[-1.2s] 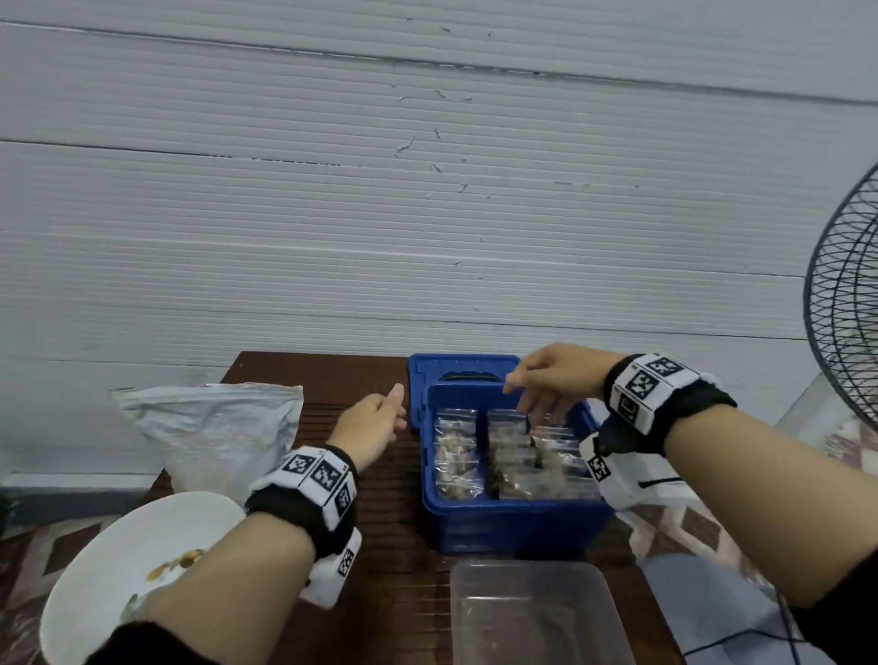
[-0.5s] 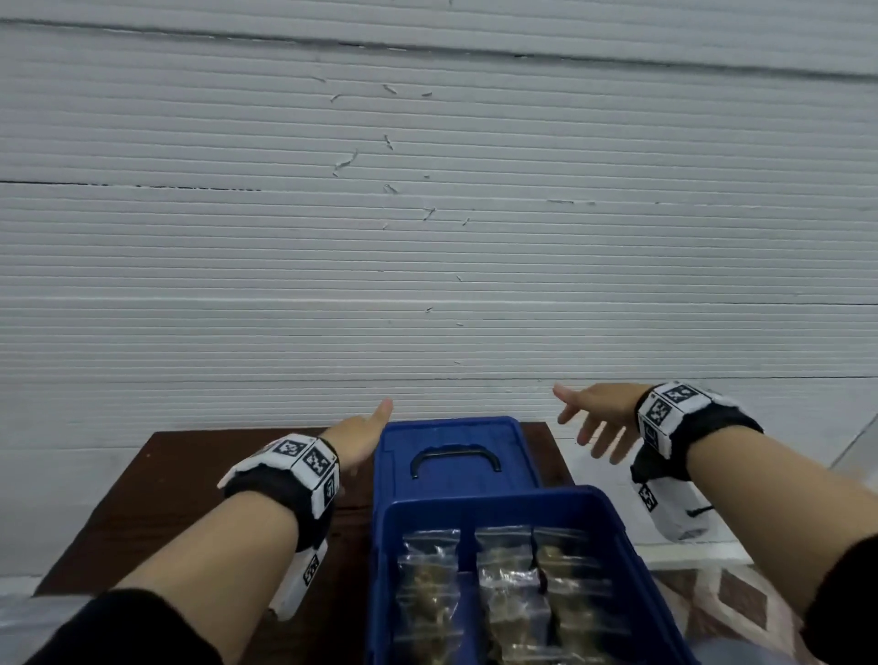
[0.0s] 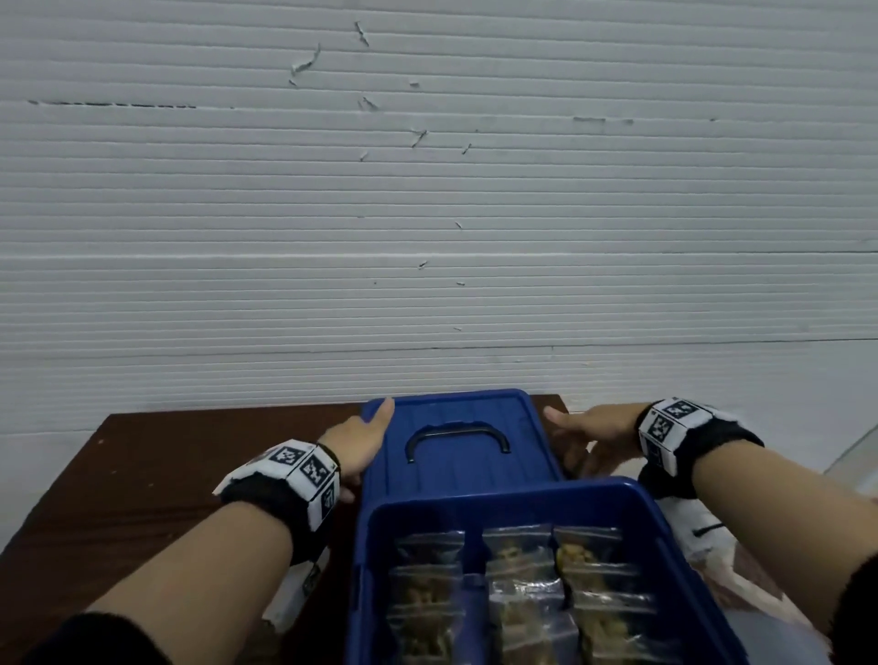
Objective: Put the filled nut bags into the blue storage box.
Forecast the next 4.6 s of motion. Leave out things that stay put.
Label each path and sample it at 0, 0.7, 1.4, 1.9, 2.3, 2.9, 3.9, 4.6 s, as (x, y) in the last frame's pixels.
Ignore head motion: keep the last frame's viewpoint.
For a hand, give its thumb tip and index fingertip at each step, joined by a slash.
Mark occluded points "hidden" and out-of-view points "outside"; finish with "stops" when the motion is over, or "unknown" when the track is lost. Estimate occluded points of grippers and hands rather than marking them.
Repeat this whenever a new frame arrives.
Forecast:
blue lid with black handle: (458, 446) (485, 404) (546, 477) outside outside (551, 628) (534, 628) (534, 628)
blue storage box: (528, 587) (528, 587) (528, 587) (528, 587) (528, 587) (519, 634) outside outside
left hand: (389, 402)/(367, 436) (387, 341)/(387, 378) (401, 372)/(386, 415) (427, 631)/(380, 578) outside/(356, 624) outside/(337, 582) outside outside
right hand: (540, 414)/(555, 452) (573, 376)/(572, 400) (722, 496)/(678, 433) outside/(760, 605) outside/(743, 630) outside/(700, 586) outside outside

